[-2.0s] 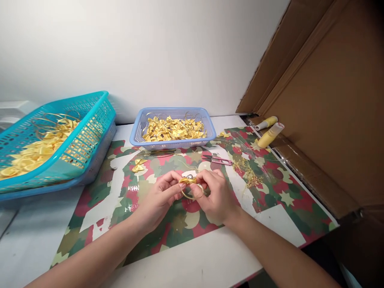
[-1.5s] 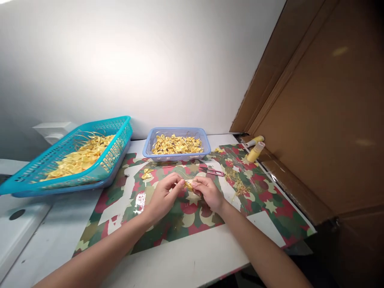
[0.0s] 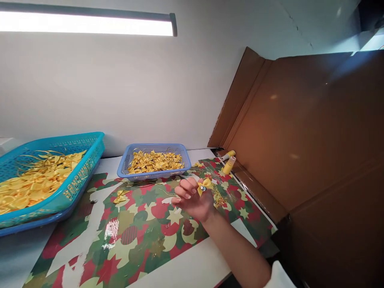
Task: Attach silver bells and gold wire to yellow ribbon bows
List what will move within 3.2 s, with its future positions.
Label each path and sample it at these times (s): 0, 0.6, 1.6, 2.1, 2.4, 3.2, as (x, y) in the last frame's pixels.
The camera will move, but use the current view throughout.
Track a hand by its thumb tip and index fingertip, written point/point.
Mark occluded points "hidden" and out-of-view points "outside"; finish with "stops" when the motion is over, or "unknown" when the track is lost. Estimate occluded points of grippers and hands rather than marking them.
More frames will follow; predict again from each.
yellow ribbon bow with silver bell and gold wire: (205, 186) (176, 219) (154, 211) (155, 215) (156, 215) (155, 221)
right hand: (198, 177)/(197, 191) (175, 212)/(173, 214) (159, 216)/(155, 218) (161, 211)/(162, 210) (161, 210)/(162, 212) (165, 221)/(157, 226)

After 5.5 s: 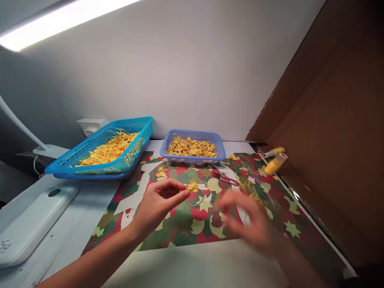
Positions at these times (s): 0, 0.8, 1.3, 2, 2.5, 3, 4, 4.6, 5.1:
yellow ribbon bow with silver bell and gold wire: (193, 186) (187, 196) (185, 199) (185, 197) (187, 196) hidden hidden hidden hidden
pink thread snips: (225, 178) (197, 196) (195, 199) (197, 200) (212, 178) (231, 177) (235, 182) (234, 179) (199, 198)
left hand: (189, 192)/(185, 193) (183, 201)/(181, 205) (183, 204)/(171, 211) (182, 203)/(171, 210) (185, 200)/(172, 205) (182, 148)/(180, 146) (186, 187)/(189, 185) (190, 192)/(189, 199) (193, 198)/(190, 206)
right hand: (222, 192)/(219, 184) (207, 197)/(205, 196) (202, 207)/(200, 205) (204, 205)/(202, 205) (219, 185)/(216, 183) (232, 179)/(233, 179) (188, 184)/(192, 190) (238, 181)/(241, 181) (209, 198)/(210, 203)

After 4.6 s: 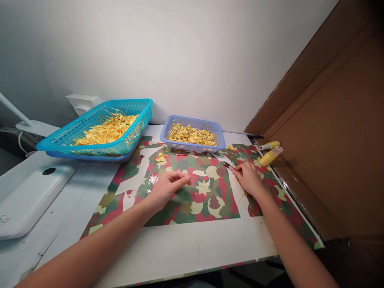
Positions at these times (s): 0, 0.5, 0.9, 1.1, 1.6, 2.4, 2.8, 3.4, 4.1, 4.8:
pink thread snips: (232, 168) (202, 182) (204, 183) (211, 177) (219, 175) (230, 173) stops
teal plastic basket of yellow bows: (103, 129) (103, 129) (103, 129) (103, 129) (103, 129) (105, 130) (92, 122) (187, 160) (206, 155) (230, 151)
left hand: (192, 177)/(190, 184) (195, 182)/(191, 190) (197, 184)/(192, 191) (196, 184)/(192, 190) (189, 176)/(186, 181) (116, 152)/(109, 143) (113, 176)/(119, 175) (90, 145)/(97, 142) (137, 135)/(138, 129) (139, 121)/(139, 117)
right hand: (235, 170)/(238, 170) (210, 183)/(210, 188) (211, 183)/(211, 188) (217, 178)/(215, 180) (210, 181)/(210, 173) (177, 195)/(176, 201) (177, 194)/(179, 176) (212, 183)/(200, 166) (219, 180)/(213, 162) (237, 174)/(230, 159)

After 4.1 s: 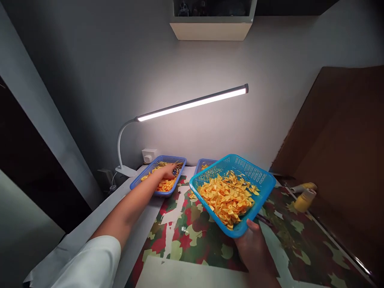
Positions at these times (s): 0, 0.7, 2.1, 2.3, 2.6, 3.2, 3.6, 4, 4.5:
teal plastic basket of yellow bows: (232, 193) (252, 190) hidden hidden (162, 168) (159, 171) stops
handful of yellow ribbon bows: hidden hidden hidden hidden hidden (158, 158) (159, 158) (181, 155) (213, 215)
left hand: (177, 174)/(178, 170) (180, 164)/(179, 161) (170, 182)/(171, 176) (165, 170)/(165, 167) (164, 166)/(163, 164) (160, 160)/(160, 161) (162, 158)/(158, 160) (183, 154)/(181, 162) (215, 201)/(214, 206)
right hand: (246, 217)/(240, 201) (263, 213)/(256, 198) unknown

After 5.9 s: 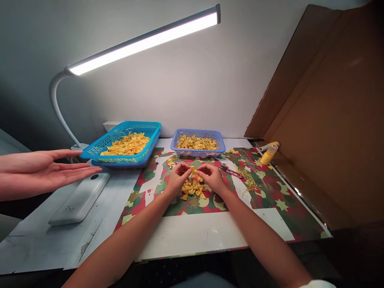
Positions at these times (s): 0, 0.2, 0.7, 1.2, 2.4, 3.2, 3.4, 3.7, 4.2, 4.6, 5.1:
left hand: (193, 169)/(190, 168) (192, 172)/(192, 170) (192, 176)/(191, 178) (193, 175)/(190, 178) (194, 175)/(188, 181) (195, 173)/(192, 174) (195, 172)/(192, 174) (194, 170)/(192, 173) (194, 170)/(191, 175) (189, 170)/(188, 174) (193, 173)/(193, 170)
right hand: (196, 172)/(197, 172) (197, 172)/(196, 172) (198, 177)/(197, 179) (197, 177)/(197, 178) (194, 177)/(197, 177) (197, 170)/(199, 175) (197, 169)/(199, 175) (197, 168)/(199, 174) (198, 168)/(200, 176) (200, 178)/(202, 178) (201, 166)/(204, 169)

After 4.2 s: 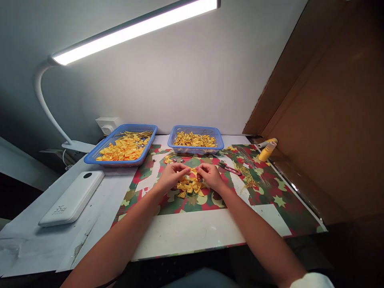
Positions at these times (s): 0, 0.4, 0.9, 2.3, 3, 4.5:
left hand: (192, 167)/(189, 172) (186, 167)/(186, 172) (191, 171)/(191, 167) (190, 173)/(187, 176) (191, 169)/(190, 173) (183, 181)/(184, 180)
right hand: (196, 165)/(198, 173) (198, 175)/(201, 176) (200, 163)/(202, 166) (197, 175)/(197, 177) (193, 173)/(195, 174) (189, 180)/(191, 181)

